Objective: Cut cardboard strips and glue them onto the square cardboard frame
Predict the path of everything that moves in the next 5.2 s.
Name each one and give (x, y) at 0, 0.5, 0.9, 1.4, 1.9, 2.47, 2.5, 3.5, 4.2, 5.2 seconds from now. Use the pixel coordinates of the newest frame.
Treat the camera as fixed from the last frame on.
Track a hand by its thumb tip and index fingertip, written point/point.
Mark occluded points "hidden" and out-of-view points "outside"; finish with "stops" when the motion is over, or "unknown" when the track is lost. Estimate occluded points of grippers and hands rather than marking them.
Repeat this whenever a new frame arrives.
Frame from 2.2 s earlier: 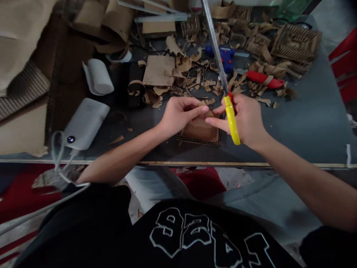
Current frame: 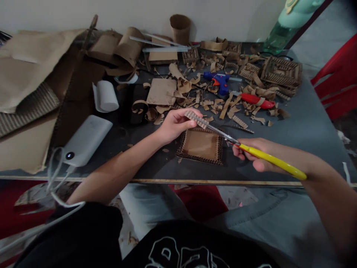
yellow and red scissors: (239, 144) (240, 144) (239, 144) (238, 145) (237, 144) (236, 144) (236, 144) (232, 146) (231, 147) (233, 152)
corrugated cardboard strip: (197, 119) (194, 116) (194, 118) (194, 119) (195, 118) (193, 119) (193, 119) (193, 123) (193, 124) (202, 137)
left hand: (199, 125)/(201, 118) (196, 124)/(197, 116) (198, 126)/(200, 117) (197, 126)/(200, 118) (198, 126)/(199, 119) (197, 126)/(200, 119) (197, 127)/(200, 119) (196, 132)/(198, 121) (196, 133)/(198, 120) (195, 146)/(198, 129)
right hand: (255, 170)/(237, 158) (252, 171)/(236, 157) (252, 170)/(237, 158) (251, 170)/(235, 157) (246, 166)/(238, 158) (231, 161)/(244, 159) (230, 161)/(244, 159) (226, 163)/(239, 159) (219, 159)/(236, 160) (222, 160)/(245, 167)

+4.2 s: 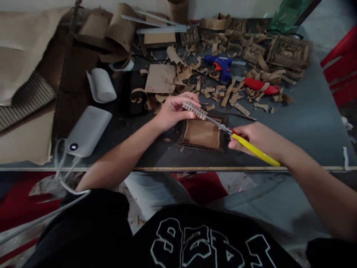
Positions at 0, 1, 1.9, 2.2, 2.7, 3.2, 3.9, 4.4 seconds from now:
yellow and red scissors: (233, 134) (235, 139) (234, 142) (236, 134) (264, 104) (261, 104) (273, 100) (271, 92)
corrugated cardboard strip: (195, 110) (203, 123) (204, 121) (193, 119) stops
left hand: (198, 120)/(199, 107) (197, 134)/(200, 117) (202, 141)/(210, 113) (204, 127)/(205, 114) (181, 81)/(187, 101) (157, 72)/(176, 89) (162, 75)/(183, 86) (200, 118)/(211, 103)
right hand: (220, 146)/(237, 148) (223, 147)/(246, 154) (223, 150)/(251, 157) (226, 141)/(252, 149) (257, 105)/(263, 123) (245, 109)/(263, 123) (265, 107)/(283, 103) (264, 106)/(276, 109)

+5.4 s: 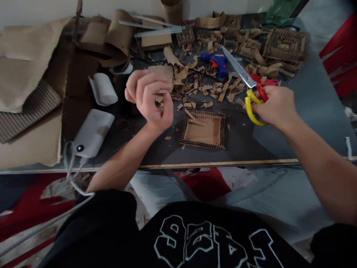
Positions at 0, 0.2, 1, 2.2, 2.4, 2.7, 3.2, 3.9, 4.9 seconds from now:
yellow and red scissors: (252, 88) (255, 83) (243, 112) (230, 125) (231, 127) (231, 128) (230, 128) stops
corrugated cardboard strip: (240, 103) (231, 107) (181, 85) (186, 95) (187, 95) (186, 96) (189, 100) (188, 99) (193, 107)
left hand: (167, 91)/(168, 86) (196, 110)/(198, 94) (174, 88)/(183, 82) (183, 96)/(190, 93) (184, 97)/(190, 94) (183, 98)/(189, 94) (186, 105)/(192, 98) (185, 105)/(194, 96) (189, 113)/(196, 104)
right hand: (245, 106)/(254, 102) (230, 116)/(245, 105) (254, 126)/(234, 131) (235, 142)/(236, 141) (228, 139)/(239, 142) (226, 141)/(240, 143) unknown

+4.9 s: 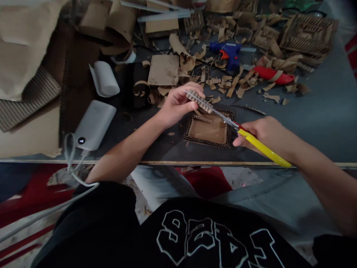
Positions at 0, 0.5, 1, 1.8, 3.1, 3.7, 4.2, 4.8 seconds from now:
yellow and red scissors: (238, 129) (237, 131) (237, 132) (238, 133) (240, 135) (243, 131) (257, 121) (279, 105)
corrugated cardboard strip: (200, 102) (204, 109) (205, 113) (207, 114) hidden hidden (208, 124) (208, 124)
corrugated cardboard strip: hidden hidden hidden (215, 80) (215, 80) (215, 80) (215, 80) (207, 66)
left hand: (196, 109)/(204, 99) (201, 116)/(205, 105) (203, 121)/(206, 107) (203, 121)/(207, 104) (215, 134)/(216, 123) (214, 125)/(216, 117) (209, 110)/(209, 108) (214, 83)/(213, 76)
right hand: (224, 140)/(250, 144) (226, 144)/(248, 146) (232, 151)/(241, 147) (228, 144)/(248, 149) (230, 143)/(260, 149) (237, 146)/(265, 144) unknown

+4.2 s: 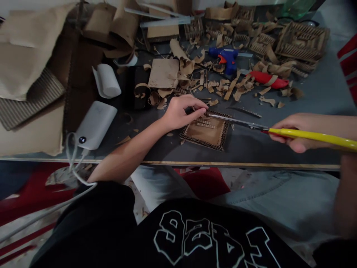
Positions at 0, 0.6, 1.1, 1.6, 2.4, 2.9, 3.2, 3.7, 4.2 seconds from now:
yellow and red scissors: (252, 123) (273, 108) (271, 109) (267, 106) (249, 125) stops
corrugated cardboard strip: (213, 84) (205, 71) (200, 61) (195, 83) (206, 98) (205, 100) stops
left hand: (206, 112)/(207, 110) (212, 86)/(212, 79) (204, 59)/(197, 68) (194, 80)/(197, 83) (205, 102)/(204, 94) (206, 108)/(210, 97) (206, 108)/(208, 99) (208, 109)/(209, 101) (209, 111)/(211, 102)

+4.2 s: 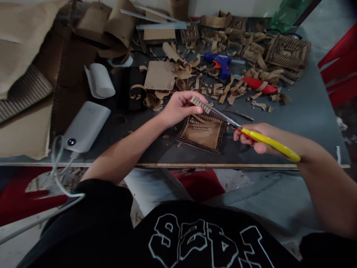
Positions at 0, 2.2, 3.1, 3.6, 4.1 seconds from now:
right hand: (253, 150)/(235, 142) (243, 151)/(238, 141) (245, 151)/(239, 143) (248, 150)/(236, 142) (248, 149)/(237, 142)

